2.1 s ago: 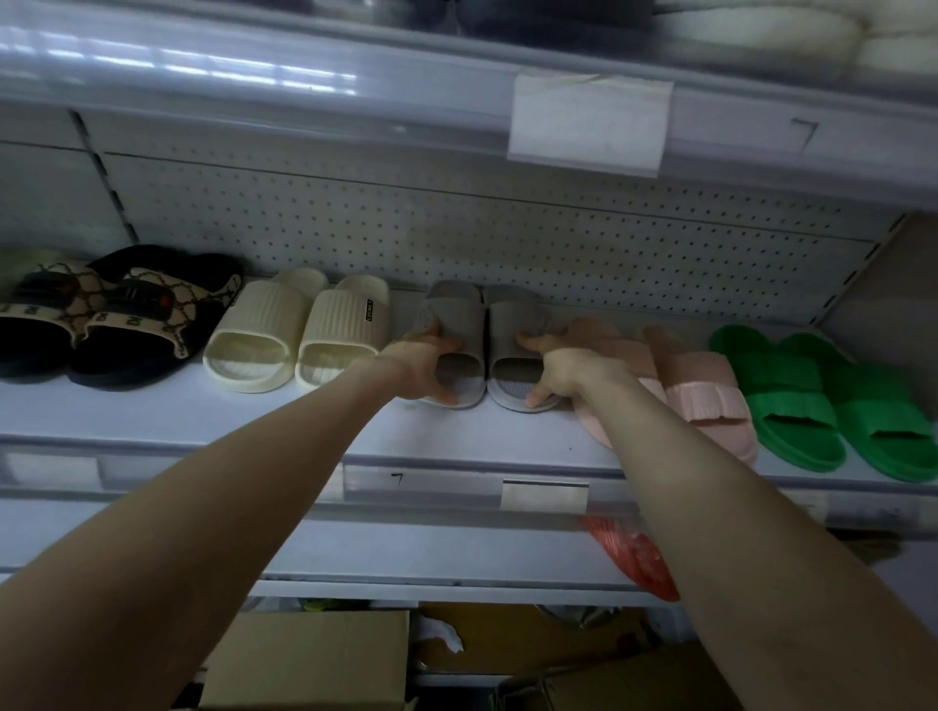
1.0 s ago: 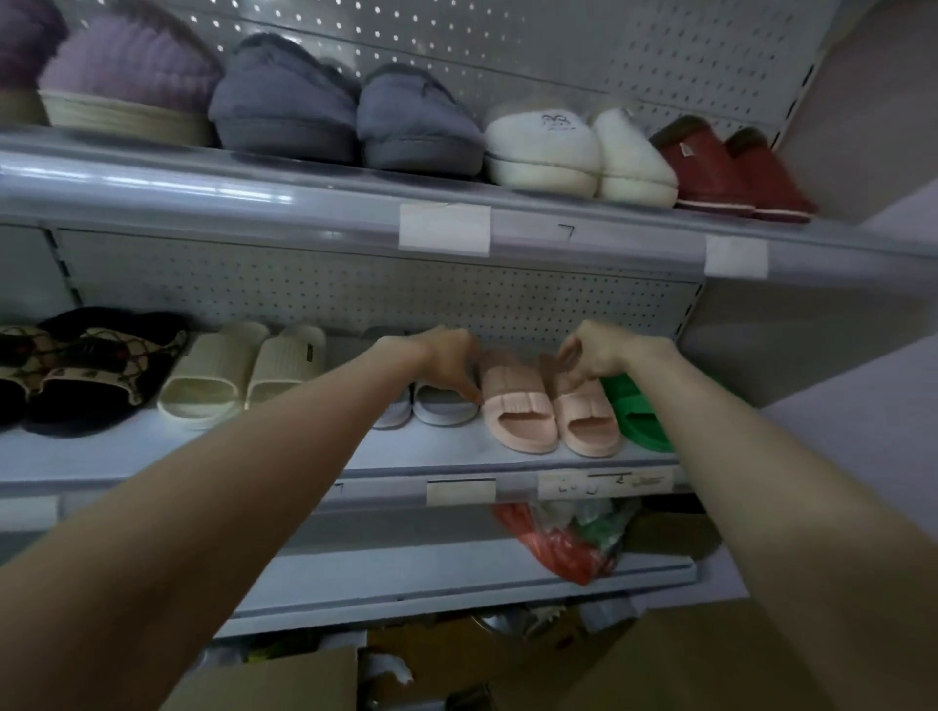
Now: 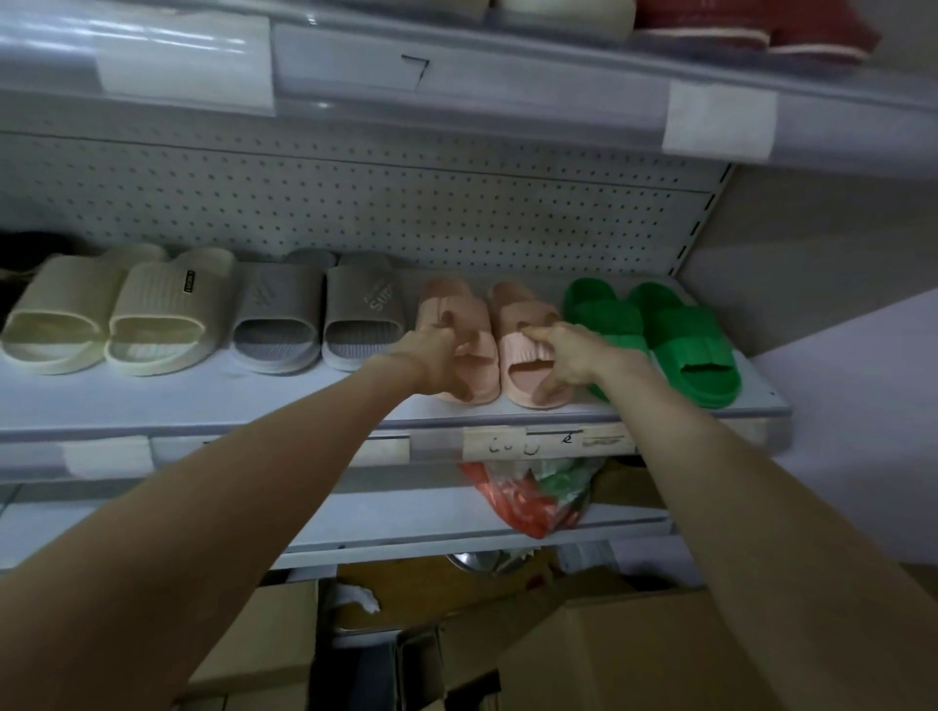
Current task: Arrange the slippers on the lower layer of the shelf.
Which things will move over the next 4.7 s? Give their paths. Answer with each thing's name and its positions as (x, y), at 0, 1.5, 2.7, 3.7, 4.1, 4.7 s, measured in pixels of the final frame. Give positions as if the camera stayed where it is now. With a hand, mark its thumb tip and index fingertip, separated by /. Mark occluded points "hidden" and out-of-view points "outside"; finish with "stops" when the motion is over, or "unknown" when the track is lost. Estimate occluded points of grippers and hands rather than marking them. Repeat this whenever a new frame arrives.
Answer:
pink slide sandal: (459, 340) (470, 317) (470, 313) stops
pink slide sandal: (529, 344) (530, 317) (530, 313) (529, 313) (532, 311) (533, 303)
left hand: (473, 391)/(473, 333) (491, 335)/(471, 301) (490, 303)/(468, 293) (491, 318)/(469, 297) (490, 337)/(478, 305) (588, 360)/(584, 323)
right hand: (533, 401)/(523, 321) (532, 364)/(520, 294) (531, 359)/(523, 294) (527, 363)/(528, 314) (535, 351)/(555, 309) (657, 355)/(654, 313)

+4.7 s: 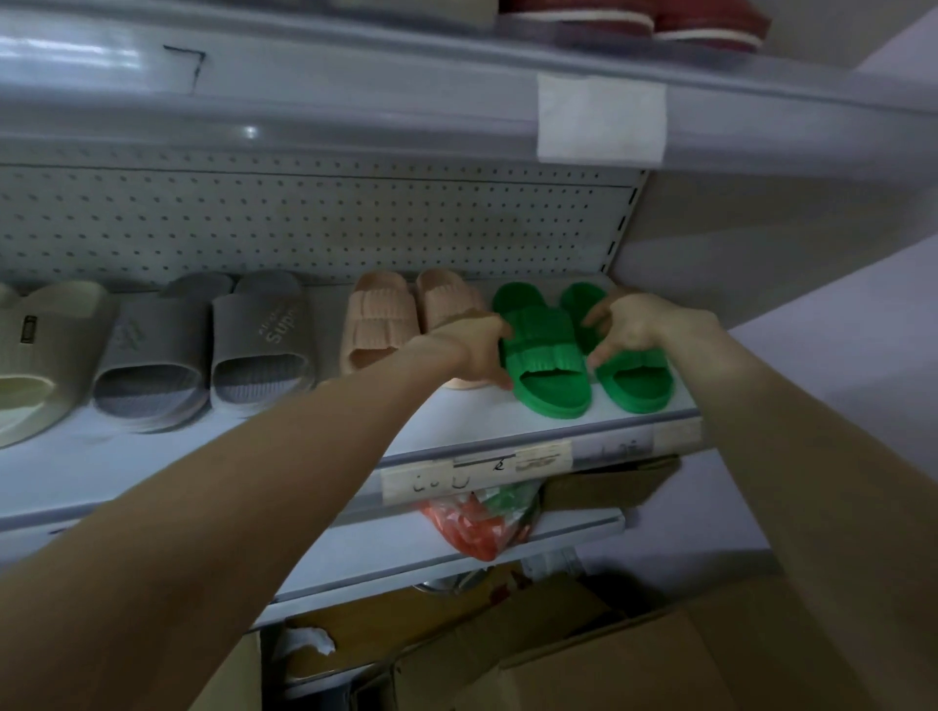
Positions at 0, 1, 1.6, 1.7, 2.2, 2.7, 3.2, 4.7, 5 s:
green slide sandal: (541, 349) (567, 333) (567, 325) (566, 322) (563, 319) (560, 319) (549, 315) (546, 323) (546, 323)
green slide sandal: (621, 352) (618, 336) (615, 324) (614, 323) (611, 318) (606, 316) (598, 313) (604, 319) (604, 319)
left hand: (514, 381)/(509, 338) (565, 392)/(572, 335) (567, 380)/(574, 326) (570, 378)/(575, 324) (572, 372)/(578, 322) (567, 370)/(572, 320) (561, 366)/(565, 317) (528, 366)/(529, 317) (539, 360)/(552, 262)
right hand: (586, 367)/(583, 320) (625, 393)/(616, 326) (621, 377)/(611, 311) (621, 376)/(611, 310) (618, 369)/(610, 305) (613, 366)/(604, 303) (605, 362)/(597, 300) (629, 344)/(624, 292) (656, 338)/(636, 267)

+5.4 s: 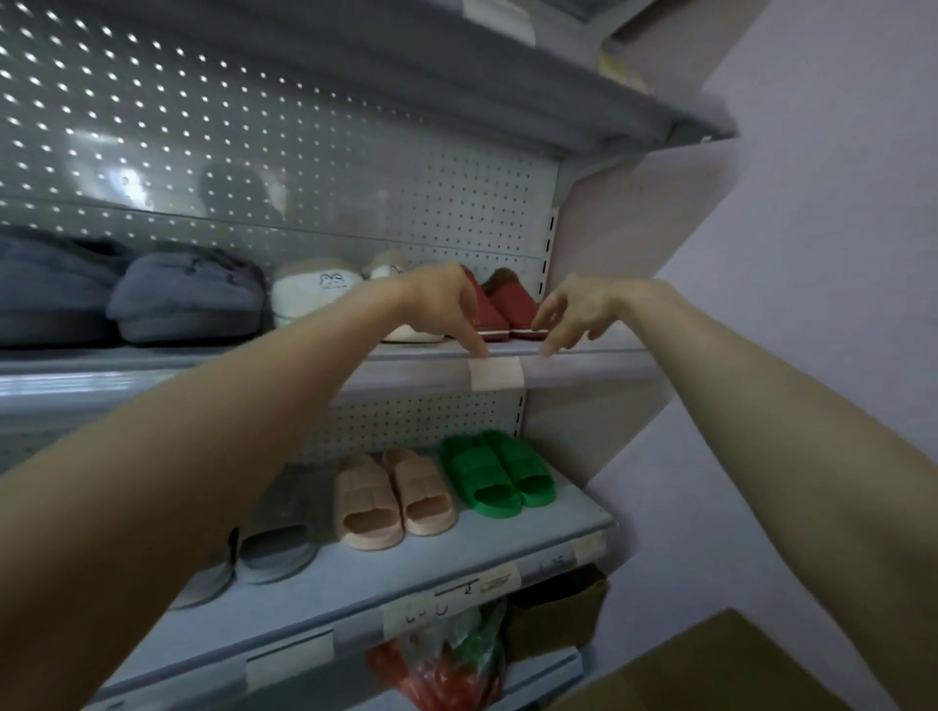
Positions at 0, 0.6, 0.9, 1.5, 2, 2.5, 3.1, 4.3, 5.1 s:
red slipper: (516, 303) (522, 304) (522, 304) (530, 303) (532, 303) (534, 302) (535, 301) (520, 284) (520, 284)
white plush slipper: (314, 290) (314, 290) (314, 290) (314, 290) (314, 290) (314, 290) (314, 290) (325, 306) (342, 301)
white plush slipper: (393, 271) (393, 271) (393, 271) (393, 271) (393, 271) (393, 271) (393, 271) (405, 305) (415, 300)
left hand: (491, 346)/(476, 314) (499, 323)/(475, 286) (498, 321)/(479, 278) (505, 317)/(487, 275) (509, 315)/(491, 273) (512, 317)/(492, 274) (511, 314)/(492, 279) (356, 327)/(345, 278) (373, 322)/(368, 278)
right hand: (540, 355)/(529, 330) (527, 323)/(509, 274) (525, 330)/(503, 291) (533, 328)/(512, 290) (535, 327)/(516, 290) (537, 327)/(519, 292) (537, 329)/(519, 291) (399, 322)/(386, 270) (410, 320)/(395, 271)

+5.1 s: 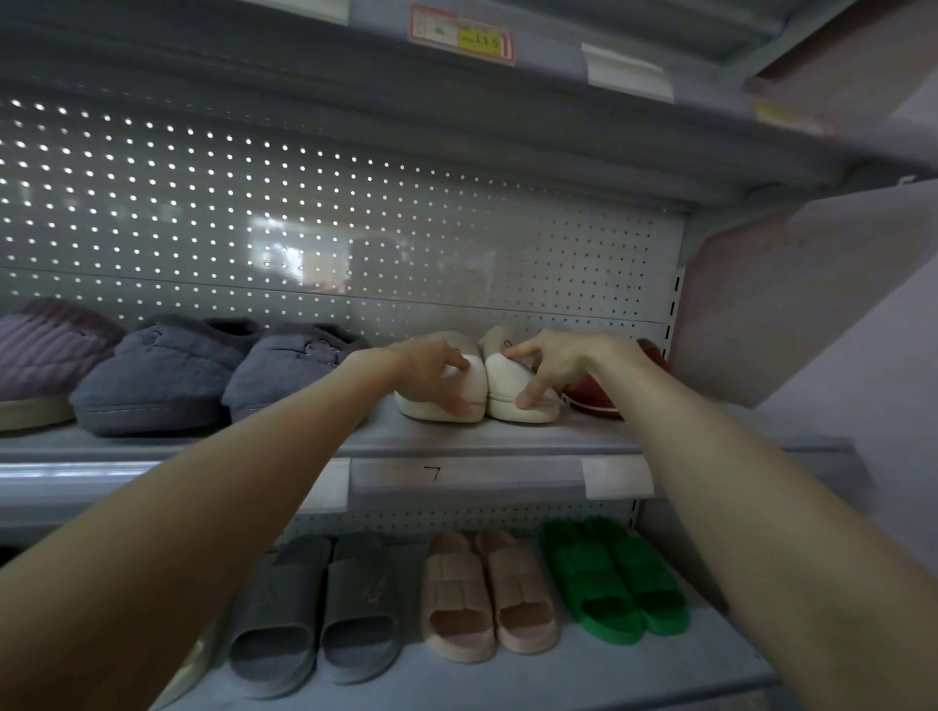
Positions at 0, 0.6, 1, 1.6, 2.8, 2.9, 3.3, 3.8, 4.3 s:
gray plush slipper: (158, 378) (158, 378) (158, 378) (158, 378) (152, 386) (152, 384) (150, 384) (181, 375) (198, 370)
gray plush slipper: (286, 367) (286, 367) (286, 367) (286, 367) (332, 377) (332, 378) (335, 377) (346, 373) (345, 370)
left hand: (472, 408)/(470, 356) (477, 406)/(471, 356) (480, 402)/(473, 355) (483, 403)/(473, 355) (190, 389)/(208, 337) (172, 397)/(191, 338) (170, 414)/(197, 350) (209, 401)/(222, 344) (224, 395)/(234, 344)
right hand: (514, 405)/(499, 348) (519, 403)/(503, 350) (521, 399)/(504, 349) (520, 400)/(505, 350) (292, 379)/(307, 338) (269, 388)/(288, 346) (248, 413)/(281, 365) (277, 405)/(296, 352) (289, 396)/(303, 350)

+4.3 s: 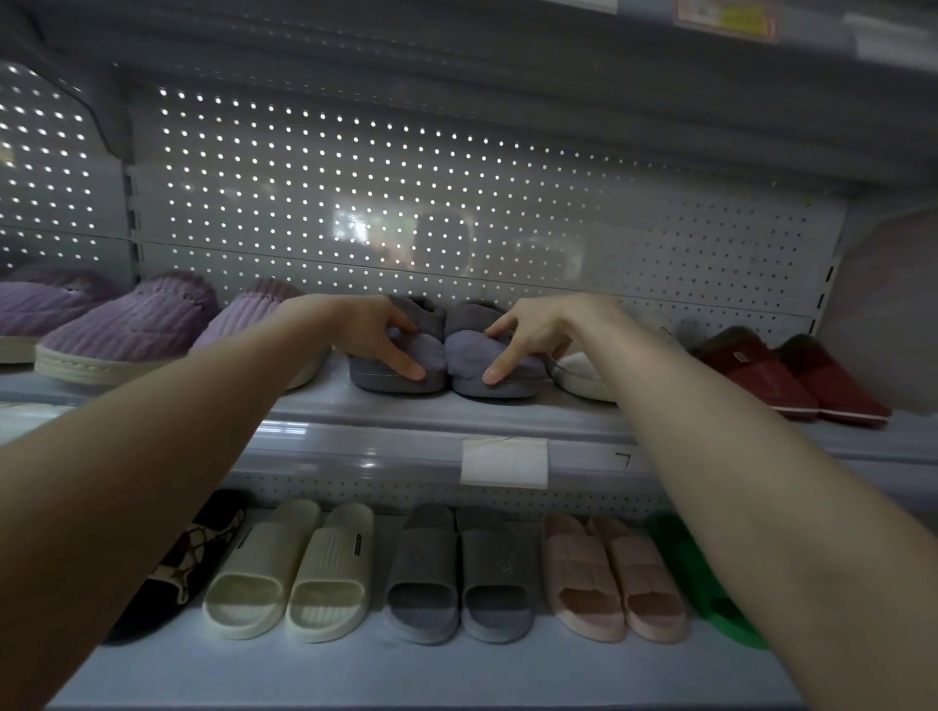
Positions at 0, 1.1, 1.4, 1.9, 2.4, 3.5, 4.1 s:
gray plush slipper: (399, 347) (404, 346) (404, 347) (404, 346) (404, 346) (380, 356) (380, 356)
purple ribbed slipper: (129, 330) (129, 330) (129, 330) (129, 330) (129, 330) (129, 330) (98, 332)
purple ribbed slipper: (249, 317) (249, 317) (249, 317) (249, 317) (249, 317) (249, 317) (242, 339)
left hand: (421, 372)/(415, 324) (427, 374)/(419, 330) (426, 373)/(416, 332) (429, 375)/(411, 346) (429, 377)/(413, 337) (263, 341)/(275, 295) (74, 362)/(132, 301)
right hand: (483, 376)/(478, 332) (488, 373)/(481, 336) (488, 377)/(480, 336) (489, 376)/(476, 342) (488, 374)/(475, 342) (374, 336)/(396, 306) (150, 372)/(221, 304)

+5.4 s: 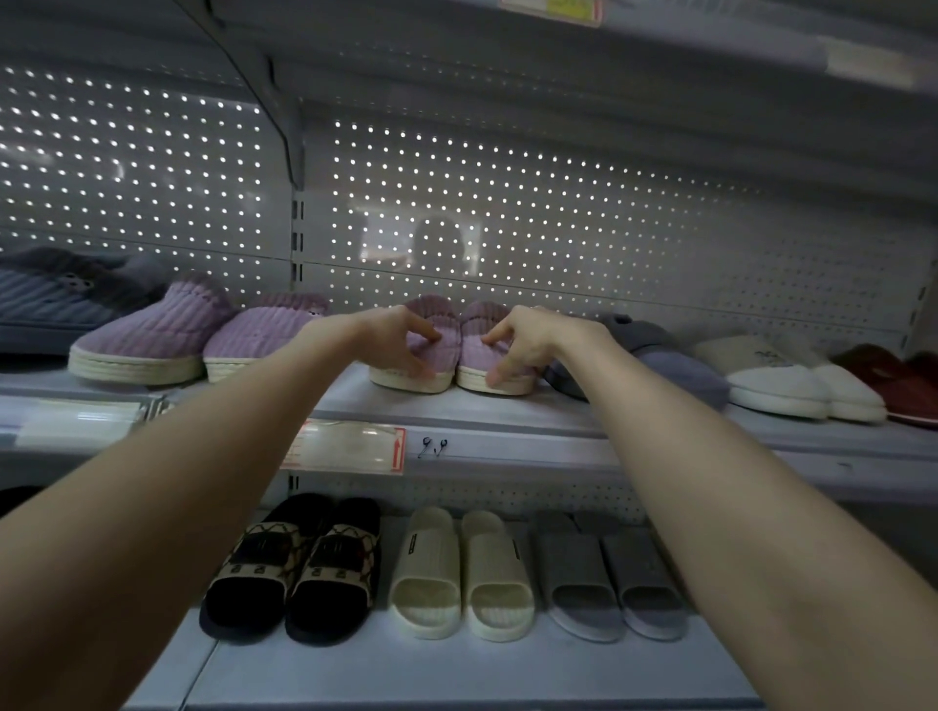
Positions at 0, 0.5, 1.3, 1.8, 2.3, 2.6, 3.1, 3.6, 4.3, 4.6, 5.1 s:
purple ribbed slipper: (151, 336) (151, 336) (151, 336) (151, 336) (151, 336) (151, 336) (147, 333) (186, 336) (210, 330) stops
purple ribbed slipper: (261, 334) (261, 334) (261, 334) (261, 334) (261, 334) (261, 334) (285, 344) (304, 341) (320, 337) stops
left hand: (430, 370)/(441, 330) (434, 370)/(441, 329) (434, 369)/(441, 327) (417, 368)/(422, 330) (226, 348)/(254, 300) (89, 360)/(142, 304) (94, 361)/(151, 303) (144, 365)/(189, 315) (178, 358)/(214, 312) (185, 355)/(220, 312) (188, 354)/(221, 311)
right hand: (483, 383)/(483, 334) (486, 382)/(484, 334) (487, 384)/(485, 341) (497, 381)/(486, 340) (337, 357)/(350, 315) (193, 368)/(243, 317) (177, 366)/(223, 311) (224, 365)/(249, 330) (246, 358)/(268, 327) (253, 357)/(275, 327) (260, 357)/(279, 327)

